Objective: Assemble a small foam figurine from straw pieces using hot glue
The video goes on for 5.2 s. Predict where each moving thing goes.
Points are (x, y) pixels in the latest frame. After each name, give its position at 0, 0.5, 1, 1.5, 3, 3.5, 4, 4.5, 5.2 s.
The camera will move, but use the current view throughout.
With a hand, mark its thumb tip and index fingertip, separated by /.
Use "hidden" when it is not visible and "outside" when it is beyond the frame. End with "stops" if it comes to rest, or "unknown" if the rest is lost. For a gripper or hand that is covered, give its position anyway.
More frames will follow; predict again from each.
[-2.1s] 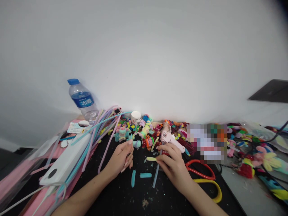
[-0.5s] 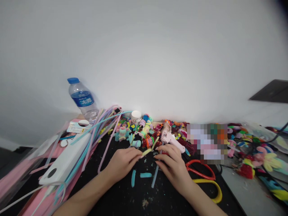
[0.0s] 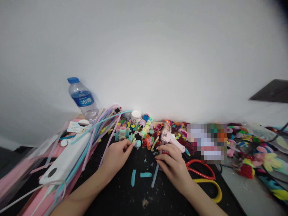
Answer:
folded teal pipe cleaner piece: (146, 175) (146, 175) (146, 175) (149, 169) (148, 160) (151, 166) (148, 162) (149, 156) (150, 156)
left hand: (133, 144)/(131, 150) (131, 142)/(134, 138) (146, 171)/(142, 169) (148, 169)/(147, 169) (148, 162)/(147, 165) (150, 164)/(149, 173) (148, 158)/(146, 167) (147, 155)/(144, 162) (149, 157)/(146, 163)
right hand: (159, 158)/(157, 159) (162, 158)/(157, 156) (162, 157)/(157, 156) (157, 163)/(154, 159) (159, 166)/(154, 161) (160, 165)/(155, 166) (161, 166)/(155, 166) (162, 164)/(155, 159) (161, 161)/(155, 157)

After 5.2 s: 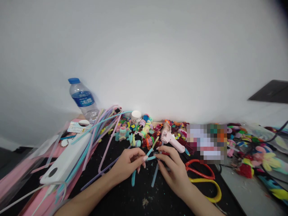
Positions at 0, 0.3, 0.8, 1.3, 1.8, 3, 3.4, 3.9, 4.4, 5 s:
folded teal pipe cleaner piece: (150, 156) (151, 155) (148, 150) (143, 144) (143, 144) (145, 145) (145, 145) (144, 144) stops
pink hot glue gun: (168, 137) (168, 137) (168, 137) (167, 137) (173, 136) (167, 160) (167, 160) (167, 158) (168, 157) (169, 156)
left hand: (149, 157)/(146, 163) (149, 158)/(148, 163) (144, 152)/(144, 158) (139, 148)/(140, 152) (138, 147)/(140, 151) (138, 152)/(141, 153) (138, 151)/(142, 152) (137, 151)/(140, 152) stops
right hand: (161, 161)/(155, 157) (162, 160)/(156, 155) (165, 158)/(160, 148) (174, 146)/(173, 135) (174, 144)/(174, 134) (162, 163)/(161, 159) (162, 162)/(163, 160) (161, 161)/(163, 159) (162, 159)/(164, 160) (162, 157)/(165, 159)

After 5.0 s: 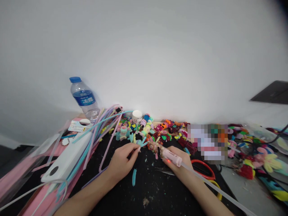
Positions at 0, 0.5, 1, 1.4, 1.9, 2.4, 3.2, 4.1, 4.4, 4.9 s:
folded teal pipe cleaner piece: (144, 143) (143, 143) (144, 143) (152, 156) (153, 160) stops
pink hot glue gun: (170, 156) (170, 147) (168, 138) stops
left hand: (137, 149)/(141, 150) (137, 149)/(139, 150) (139, 148)/(140, 152) (145, 158)/(146, 161) (146, 161)/(147, 166) (146, 162)/(147, 167) (147, 163)/(151, 161) stops
right hand: (163, 157)/(166, 159) (168, 150)/(167, 142) (177, 149)/(176, 134) (161, 163)/(160, 146) (160, 162)/(156, 155) (160, 162)/(155, 158) (158, 162)/(155, 162) stops

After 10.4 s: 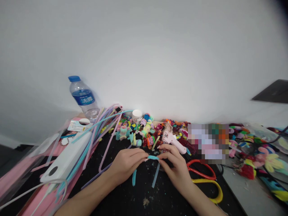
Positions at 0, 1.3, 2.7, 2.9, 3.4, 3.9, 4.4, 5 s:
folded teal pipe cleaner piece: (153, 157) (153, 159) (145, 143) (143, 142) (146, 143) stops
pink hot glue gun: (169, 137) (169, 137) (170, 138) (174, 142) (168, 165) (168, 164) (168, 164) (171, 157)
left hand: (145, 159)/(150, 157) (146, 161)/(151, 161) (137, 148)/(141, 147) (137, 147)/(141, 146) (138, 150)/(143, 148) stops
right hand: (160, 158)/(158, 160) (160, 159)/(157, 159) (175, 147)/(174, 136) (173, 147)/(173, 138) (162, 160)/(158, 158) (161, 162)/(157, 157) (161, 160)/(158, 157) (165, 155)/(163, 152)

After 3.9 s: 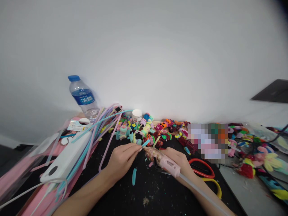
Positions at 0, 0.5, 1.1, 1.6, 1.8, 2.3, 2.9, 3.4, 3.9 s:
folded teal pipe cleaner piece: (146, 143) (146, 143) (145, 144) (146, 143) (146, 144) (145, 144) (141, 139) (132, 135) (132, 136)
pink hot glue gun: (167, 164) (167, 163) (170, 157) (168, 163) (167, 163) (167, 160) (172, 154) stops
left hand: (139, 150)/(143, 149) (139, 150)/(143, 149) (138, 150)/(143, 149) (139, 150)/(143, 150) (139, 150)/(143, 150) (139, 151)/(143, 149) (134, 145)/(139, 143) (130, 140)/(132, 138) (129, 141)/(132, 132)
right hand: (161, 161)/(157, 156) (161, 160)/(158, 156) (165, 155)/(163, 152) (161, 160)/(158, 157) (161, 161)/(158, 157) (162, 157)/(159, 154) (167, 151)/(165, 148) stops

